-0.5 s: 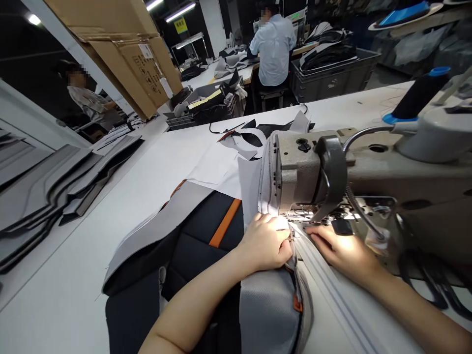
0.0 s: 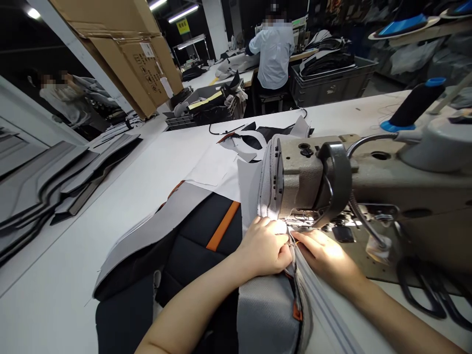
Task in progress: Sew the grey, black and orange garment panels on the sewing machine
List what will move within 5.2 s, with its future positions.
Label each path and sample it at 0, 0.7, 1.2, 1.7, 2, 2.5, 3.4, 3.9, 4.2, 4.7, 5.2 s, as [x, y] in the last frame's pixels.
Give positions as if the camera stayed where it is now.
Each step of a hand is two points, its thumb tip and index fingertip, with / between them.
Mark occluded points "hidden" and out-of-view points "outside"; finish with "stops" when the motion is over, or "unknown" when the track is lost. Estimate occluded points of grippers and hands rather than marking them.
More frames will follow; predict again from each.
grey, black and orange fabric cover: [206, 241] [208, 236] [209, 245] [208, 240] [212, 238] [210, 241] [215, 230] [213, 230] [215, 230] [212, 238] [215, 237]
long white striped edging strip: [319, 300] [314, 283] [336, 321] [360, 327] outside [330, 301] [323, 302] [320, 300] [324, 300] [325, 335] [346, 328]
left hand: [286, 246]/[283, 247] [284, 238]/[282, 240] [287, 305]/[280, 237] [252, 241]/[262, 239] [264, 248]/[276, 249] [288, 298]/[293, 251] [298, 282]/[288, 233] [297, 272]/[287, 236] [291, 286]/[292, 246] [271, 326]/[298, 299] [291, 310]/[294, 259]
right hand: [302, 244]/[292, 234] [303, 244]/[300, 248] [300, 255]/[302, 265] [330, 263]/[311, 259] [300, 275]/[278, 261] outside [300, 246]/[290, 231] [299, 246]/[288, 233] [306, 254]/[292, 236] [285, 252]/[287, 260] [311, 262]/[328, 278]

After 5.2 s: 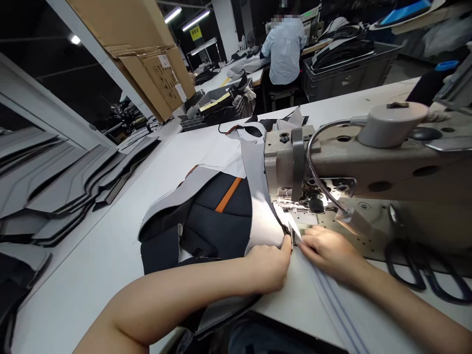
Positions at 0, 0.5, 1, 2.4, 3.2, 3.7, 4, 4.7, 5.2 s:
grey, black and orange fabric cover: [218, 216] [218, 211] [216, 211] [216, 218] [218, 206] [219, 200] [220, 205] [216, 210] [219, 206]
long white striped edging strip: [326, 293] [325, 292] [325, 295] [312, 284] [303, 279] [305, 274] [308, 278] [306, 281] [307, 275]
left hand: [277, 275]/[286, 237] [267, 274]/[270, 247] [260, 276]/[264, 259] [276, 279]/[280, 244] [283, 250]/[283, 227] [282, 234]/[282, 222] [249, 270]/[268, 235] [273, 260]/[282, 238] [276, 246]/[281, 227]
right hand: [301, 240]/[316, 254] [292, 237]/[285, 231] [294, 234]/[290, 239] [300, 233]/[287, 222] [290, 231]/[284, 222] [295, 226]/[285, 217] [296, 225]/[289, 216] [300, 224]/[296, 221] [290, 230]/[282, 223]

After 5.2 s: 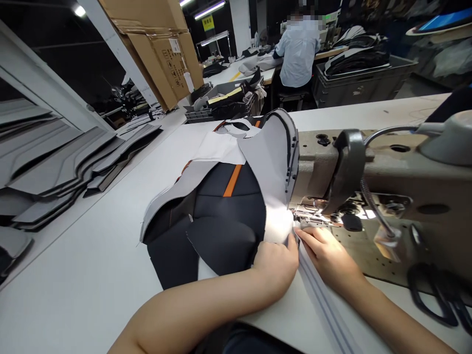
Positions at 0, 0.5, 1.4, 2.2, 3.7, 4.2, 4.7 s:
grey, black and orange fabric cover: [225, 206] [226, 203] [230, 210] [232, 198] [228, 194] [225, 196] [211, 210]
long white striped edging strip: [321, 293] [320, 298] [325, 305] [328, 302] [319, 245] [319, 245] [309, 274]
black-handled scissors: [437, 285] [437, 285] [437, 285] [437, 285] hidden hidden [330, 277]
left hand: [285, 257]/[291, 236] [256, 266]/[271, 250] [297, 290]/[301, 268] [302, 259]/[295, 240] [286, 238]/[283, 229] [281, 234]/[280, 233] [276, 266]/[276, 264]

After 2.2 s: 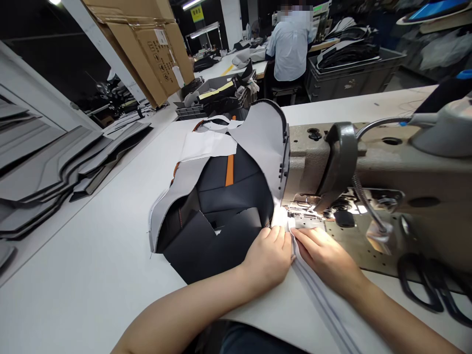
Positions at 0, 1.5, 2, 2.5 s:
grey, black and orange fabric cover: [225, 197] [221, 193] [218, 195] [204, 210]
long white striped edging strip: [323, 295] [314, 240] [314, 240] [304, 268]
black-handled scissors: [426, 275] hidden hidden [324, 272]
left hand: [296, 256]/[290, 237] [281, 234]/[278, 226] [276, 231]/[274, 230] [270, 264]/[271, 262]

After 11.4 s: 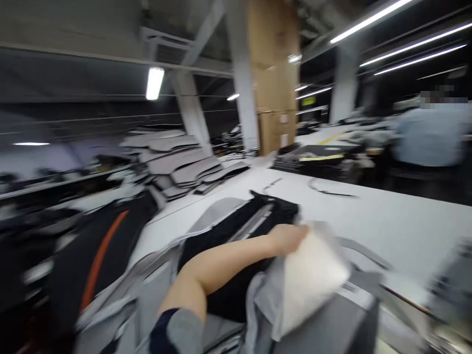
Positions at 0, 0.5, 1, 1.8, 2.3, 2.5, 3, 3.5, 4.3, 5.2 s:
grey, black and orange fabric cover: [243, 275] [243, 283] [242, 290] [280, 282] [285, 291] [287, 294] [287, 296] [290, 305] [287, 300] [295, 302]

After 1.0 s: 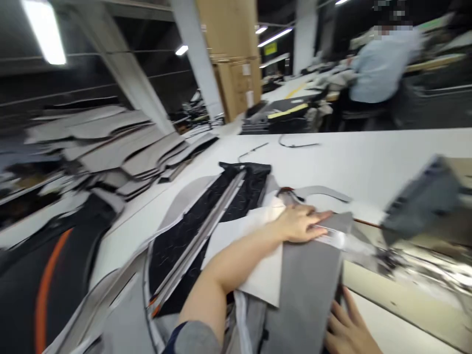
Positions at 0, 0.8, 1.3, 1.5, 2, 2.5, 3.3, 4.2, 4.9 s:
grey, black and orange fabric cover: [229, 270] [264, 254] [270, 262] [272, 264] [273, 267] [277, 274] [273, 270] [281, 269] [275, 269]
left hand: [331, 235]/[335, 214] [364, 262]/[371, 248] [387, 279]/[389, 266] [385, 273]/[392, 267] [384, 266]/[390, 265] [385, 266]/[391, 266] outside/[397, 292] [407, 317]/[398, 268] [429, 325]/[424, 297]

